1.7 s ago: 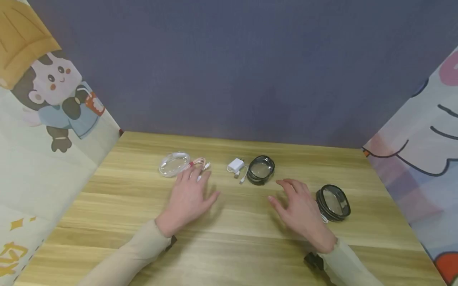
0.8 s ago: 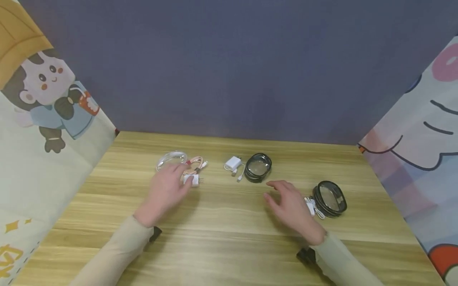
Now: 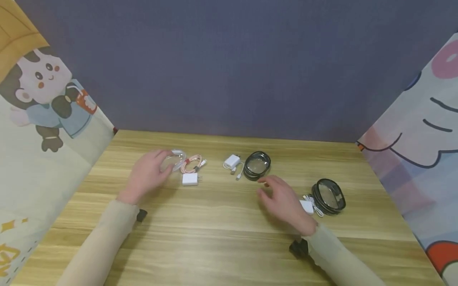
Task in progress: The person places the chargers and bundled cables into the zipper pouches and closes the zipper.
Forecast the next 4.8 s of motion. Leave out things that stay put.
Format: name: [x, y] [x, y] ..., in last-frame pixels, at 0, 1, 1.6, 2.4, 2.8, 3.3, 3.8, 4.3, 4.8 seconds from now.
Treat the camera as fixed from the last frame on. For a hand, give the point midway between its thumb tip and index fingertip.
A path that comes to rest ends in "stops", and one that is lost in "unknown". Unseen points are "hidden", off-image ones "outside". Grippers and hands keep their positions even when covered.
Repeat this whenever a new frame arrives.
clear zipper pouch with white trim: [173, 160] [173, 160] [172, 160] [174, 161] [173, 164] [175, 167] [177, 168] stops
coiled pink cable: [192, 164] [192, 164] [192, 164] [192, 164] [192, 164] [198, 164] [200, 164] [202, 165] [204, 168]
right hand: [260, 186] [236, 172] [227, 167] [215, 163] [212, 164] [210, 164] [206, 165] [206, 172] [207, 175]

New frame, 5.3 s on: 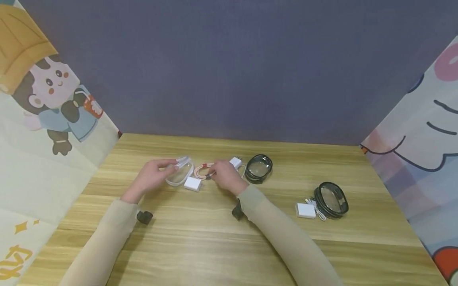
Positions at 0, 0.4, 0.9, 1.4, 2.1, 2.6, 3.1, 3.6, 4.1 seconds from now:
coiled pink cable: [204, 171] [204, 171] [197, 169] [189, 171] [185, 171] [183, 173] [181, 174] stops
right hand: [211, 176] [212, 175] [205, 174] [198, 175] [192, 173] [190, 171] [192, 169] [190, 169] [188, 169]

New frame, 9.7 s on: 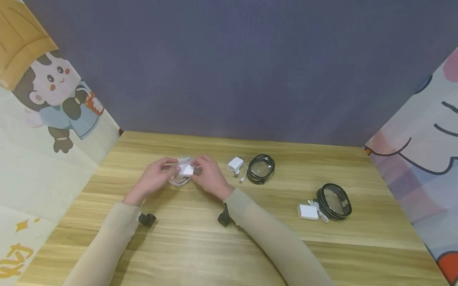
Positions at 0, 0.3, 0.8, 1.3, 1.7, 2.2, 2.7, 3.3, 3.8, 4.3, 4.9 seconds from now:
coiled pink cable: [180, 177] [180, 177] [180, 178] [181, 177] [183, 176] [184, 174] [184, 174] [184, 173] [184, 172] [187, 170] [187, 170]
left hand: [179, 165] [180, 165] [179, 165] [179, 165] [180, 167] [180, 166] [179, 169] [184, 167] [184, 167] [191, 168] [191, 169]

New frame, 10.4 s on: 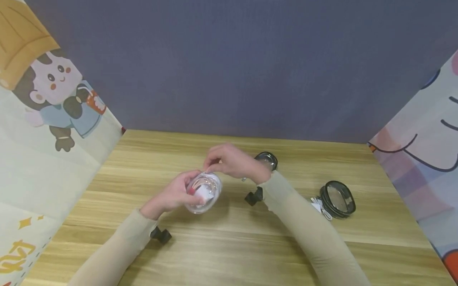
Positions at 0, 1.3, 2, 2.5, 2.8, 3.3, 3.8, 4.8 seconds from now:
clear zipper pouch with white trim: [203, 192] [203, 185] [206, 188] [205, 193] [205, 193] [203, 197] [204, 202] [202, 197]
left hand: [209, 193] [203, 185] [205, 187] [205, 193] [207, 195] [204, 200] [207, 204] [201, 199]
right hand: [207, 172] [218, 185] [228, 186] [229, 188] [230, 188] [227, 190] [224, 189] [227, 186]

